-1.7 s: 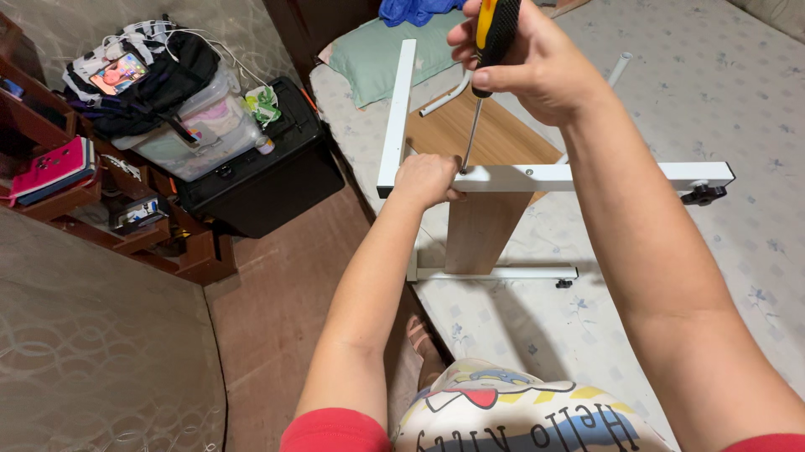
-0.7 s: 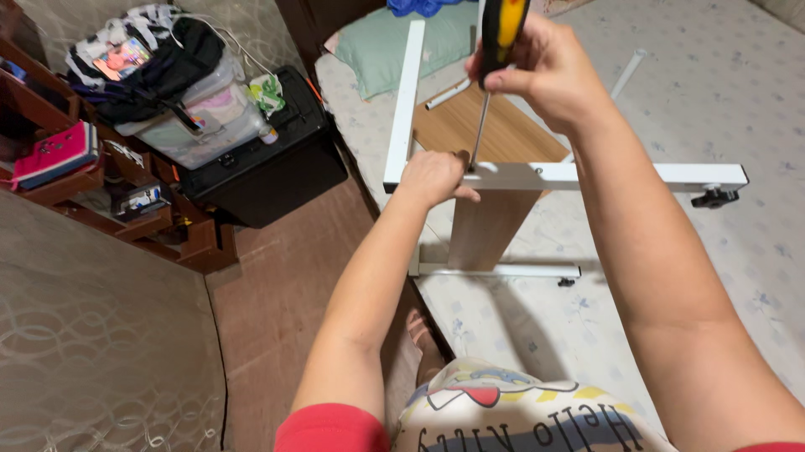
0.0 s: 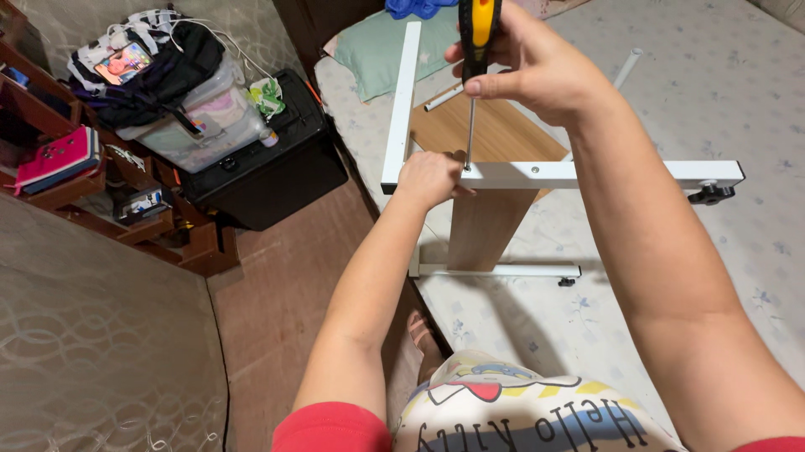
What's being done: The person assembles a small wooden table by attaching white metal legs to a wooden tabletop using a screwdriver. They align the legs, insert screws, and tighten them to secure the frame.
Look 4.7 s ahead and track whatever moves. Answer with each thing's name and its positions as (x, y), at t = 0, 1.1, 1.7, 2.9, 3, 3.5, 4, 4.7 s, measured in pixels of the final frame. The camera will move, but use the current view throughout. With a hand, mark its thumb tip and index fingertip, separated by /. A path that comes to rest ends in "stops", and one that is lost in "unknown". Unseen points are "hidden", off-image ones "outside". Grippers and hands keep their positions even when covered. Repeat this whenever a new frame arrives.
yellow and black screwdriver: (475, 65) (515, 121) (573, 364) (542, 344) stops
white metal leg frame with wooden crossbar: (485, 226) (489, 221) (469, 210) (466, 216) (462, 219) (458, 211) (470, 212) (493, 226)
left hand: (470, 196)/(451, 172) (467, 194)/(448, 166) (441, 187)/(416, 161) (451, 191)/(430, 164) (449, 190)/(431, 164) (449, 189)/(429, 162) (452, 195)/(431, 167) (504, 184)/(504, 169)
right hand: (467, 88)/(477, 34) (509, 111)/(523, 77) (562, 360)/(556, 353) (498, 184)/(492, 152) (479, 192)/(465, 147) (481, 187)/(484, 171) (521, 164)/(519, 161) (528, 171)/(525, 166)

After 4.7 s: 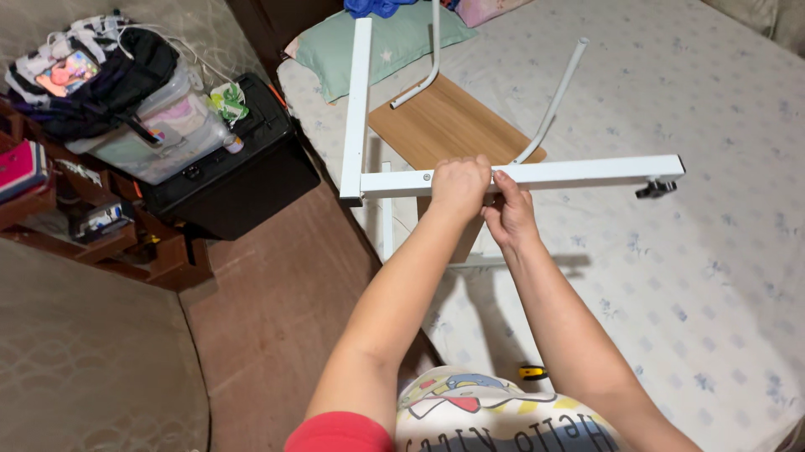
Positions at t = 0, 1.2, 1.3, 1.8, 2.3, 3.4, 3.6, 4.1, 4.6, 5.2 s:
white metal leg frame with wooden crossbar: (468, 229) (400, 226) (389, 226) (304, 214) (247, 181) (242, 183) (245, 184) (241, 181) (241, 181) (259, 180)
left hand: (477, 186)/(476, 171) (356, 198)/(352, 180) (336, 198)/(326, 180) (190, 243)/(162, 229) (128, 260)/(97, 254) (75, 260)/(111, 242) (87, 256)/(123, 241) (95, 253)/(120, 237) (118, 253)/(133, 245) (137, 252)/(152, 244)
right hand: (500, 173)/(497, 167) (429, 235)/(426, 225) (418, 231)/(418, 222) (310, 206)/(304, 193) (245, 180)/(227, 165) (237, 190)/(227, 173) (239, 189)/(229, 173) (232, 190)/(224, 174) (230, 189)/(221, 176) (249, 190)/(241, 180)

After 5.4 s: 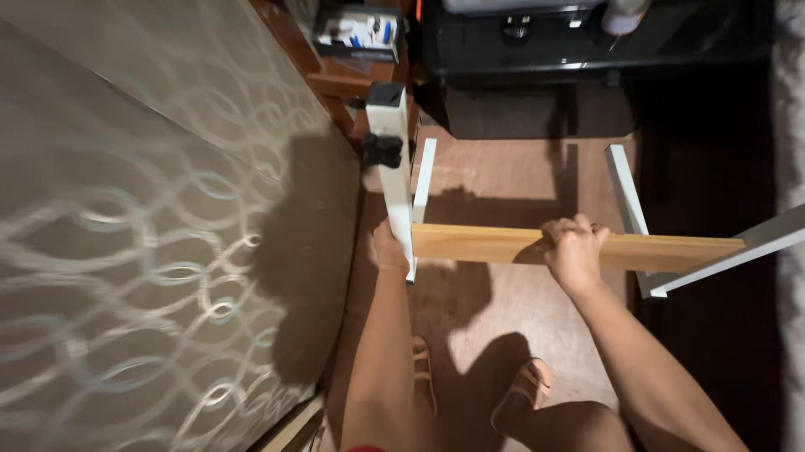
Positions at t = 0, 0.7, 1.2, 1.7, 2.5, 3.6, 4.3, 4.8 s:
white metal leg frame with wooden crossbar: (560, 247) (579, 258) (572, 263) (573, 264) (581, 267) (637, 297) (436, 235) (436, 235)
left hand: (388, 220)/(402, 216) (407, 217)/(416, 218) (398, 221)/(412, 219) (398, 220)/(413, 218) (389, 230)/(409, 217) (637, 272)/(638, 259) (728, 263)/(714, 222) (614, 246)/(607, 202)
right hand: (542, 244)/(543, 230) (559, 255)/(561, 252) (546, 256)/(548, 258) (545, 256)/(547, 254) (540, 272)/(550, 245) (658, 275)/(658, 259) (734, 240)/(757, 213) (609, 223)/(644, 194)

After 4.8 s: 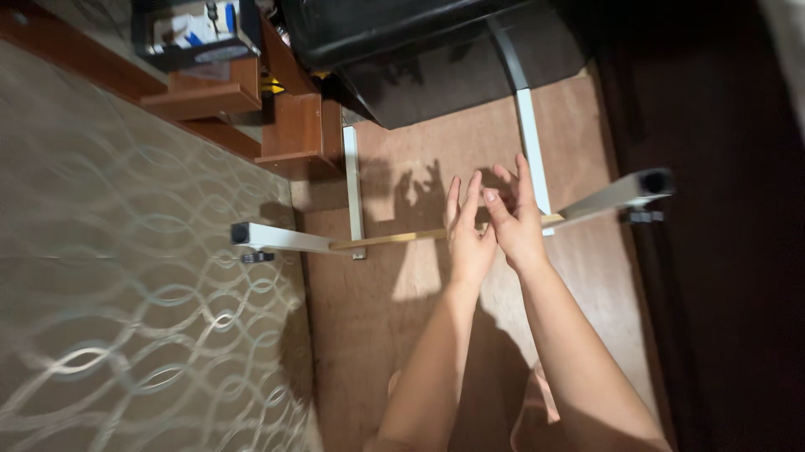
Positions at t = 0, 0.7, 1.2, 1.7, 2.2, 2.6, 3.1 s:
left hand: (497, 216)/(477, 175) (529, 257)/(533, 221) (653, 299)/(664, 292) (688, 314)/(706, 304) outside outside outside
right hand: (489, 193)/(521, 156) (525, 241)/(565, 224) (668, 296)/(703, 294) (726, 328)/(725, 327) outside outside outside

